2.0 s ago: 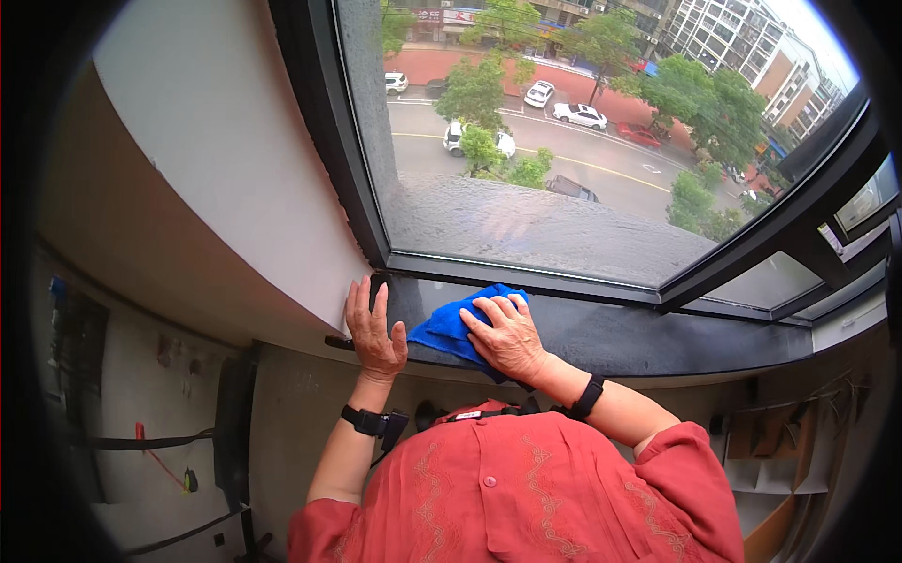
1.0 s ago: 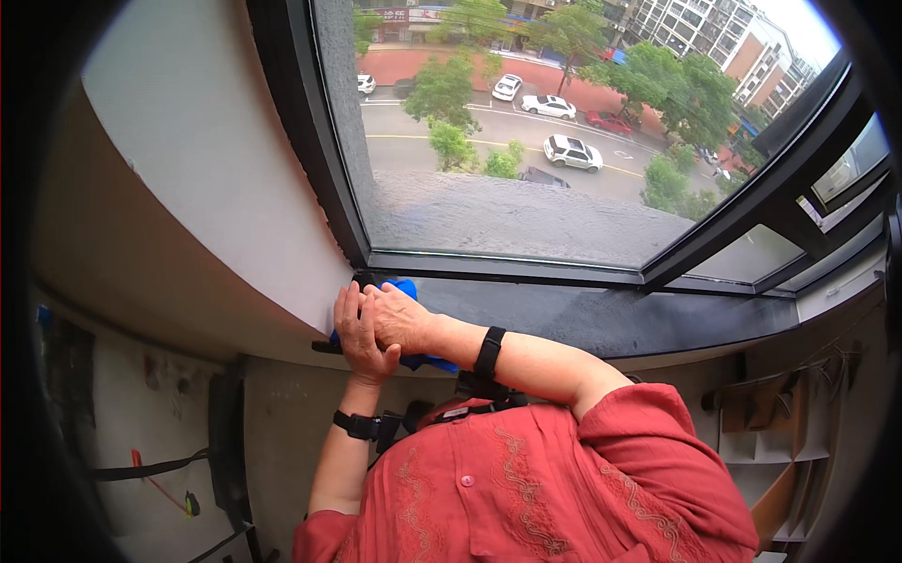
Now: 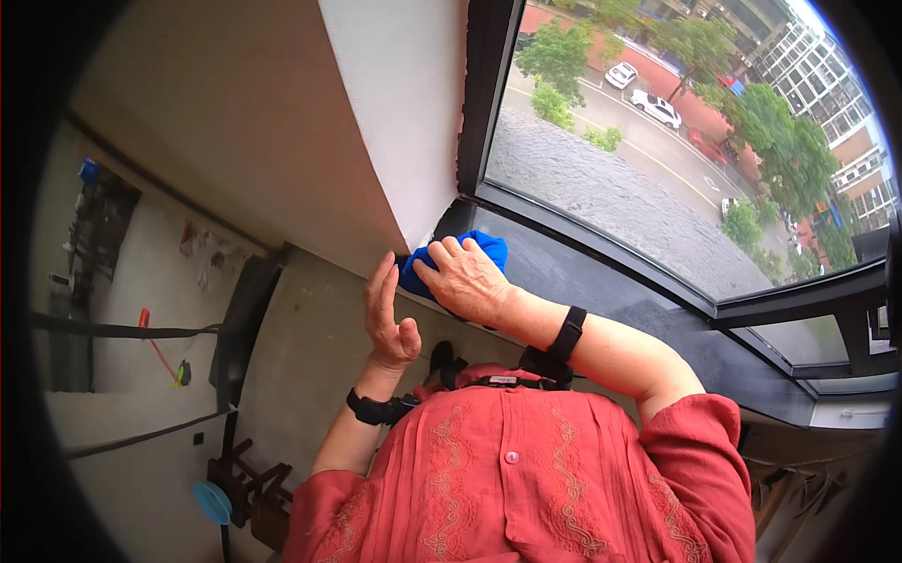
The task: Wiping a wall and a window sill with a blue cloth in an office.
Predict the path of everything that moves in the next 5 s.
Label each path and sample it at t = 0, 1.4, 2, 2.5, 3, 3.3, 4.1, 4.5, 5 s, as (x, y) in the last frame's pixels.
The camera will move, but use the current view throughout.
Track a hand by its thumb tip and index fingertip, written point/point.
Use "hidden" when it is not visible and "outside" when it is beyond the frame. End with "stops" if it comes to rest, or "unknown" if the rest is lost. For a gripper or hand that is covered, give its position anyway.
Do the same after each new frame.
blue cloth: (454, 262) (589, 280) (678, 332) (606, 315) (511, 215) (492, 247) (480, 272) (433, 267) (510, 286)
right hand: (439, 284)/(427, 268) (593, 260)/(592, 243) (694, 320)/(704, 307) (621, 291)/(621, 275) (488, 228)/(487, 204) (497, 278)/(485, 246) (452, 320)/(437, 306) (389, 299)/(387, 279) (474, 332)/(465, 320)

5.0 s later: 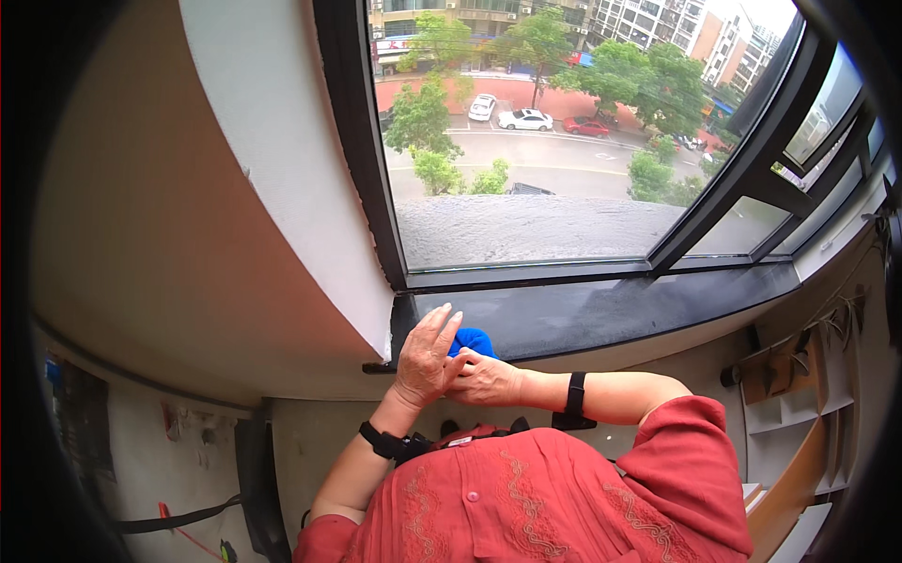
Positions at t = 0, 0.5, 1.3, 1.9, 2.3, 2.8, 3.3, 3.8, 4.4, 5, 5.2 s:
blue cloth: (471, 345) (577, 334) (669, 322) (624, 338) (578, 348) (525, 361) (447, 387) (521, 374) (595, 355) (451, 373) (540, 361)
left hand: (468, 351)/(456, 314) (525, 355)/(523, 310) (508, 358)/(515, 314) (516, 358)/(519, 315) (522, 348)/(524, 315) (524, 343)/(526, 312) (529, 348)/(529, 314) (523, 354)/(528, 314) stops
right hand: (462, 396)/(450, 389) (583, 352)/(575, 337) (661, 320)/(681, 324) (641, 327)/(633, 331) (597, 334)/(587, 337) (546, 351)/(537, 346) (469, 368)/(455, 352) (439, 370)/(434, 358) (592, 348)/(594, 346) (476, 366)/(469, 365) (558, 357)/(550, 354)

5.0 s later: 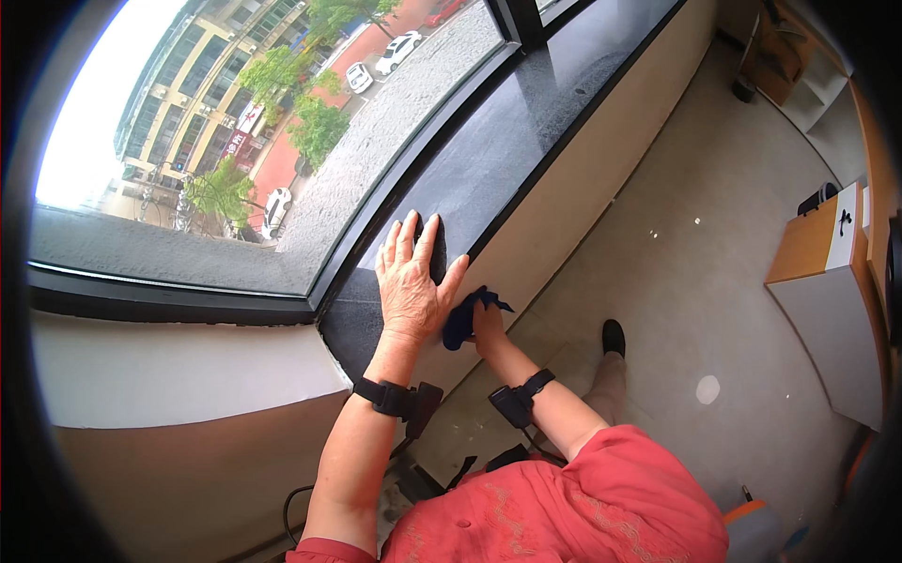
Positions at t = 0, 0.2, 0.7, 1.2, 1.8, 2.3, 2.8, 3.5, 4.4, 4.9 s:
blue cloth: (468, 317) (528, 235) (538, 233) (450, 363) (490, 294) (523, 242) (478, 299) (455, 326) (521, 238) (587, 142)
left hand: (463, 259)/(433, 218) (467, 262)/(433, 218) (466, 271)/(431, 221) (466, 274)/(435, 220) (510, 341)/(531, 309) (528, 300)/(521, 266) (490, 313)/(474, 306) (452, 341)/(443, 338) (520, 298)/(522, 261) (584, 203)/(587, 164)
right hand: (480, 292)/(481, 294) (539, 217)/(533, 219) (542, 222)/(548, 216) (445, 348)/(443, 342) (507, 266)/(488, 270) (530, 240)/(524, 236) (479, 288)/(492, 271) (459, 322)/(471, 285) (520, 237)/(533, 219) (587, 140)/(596, 130)

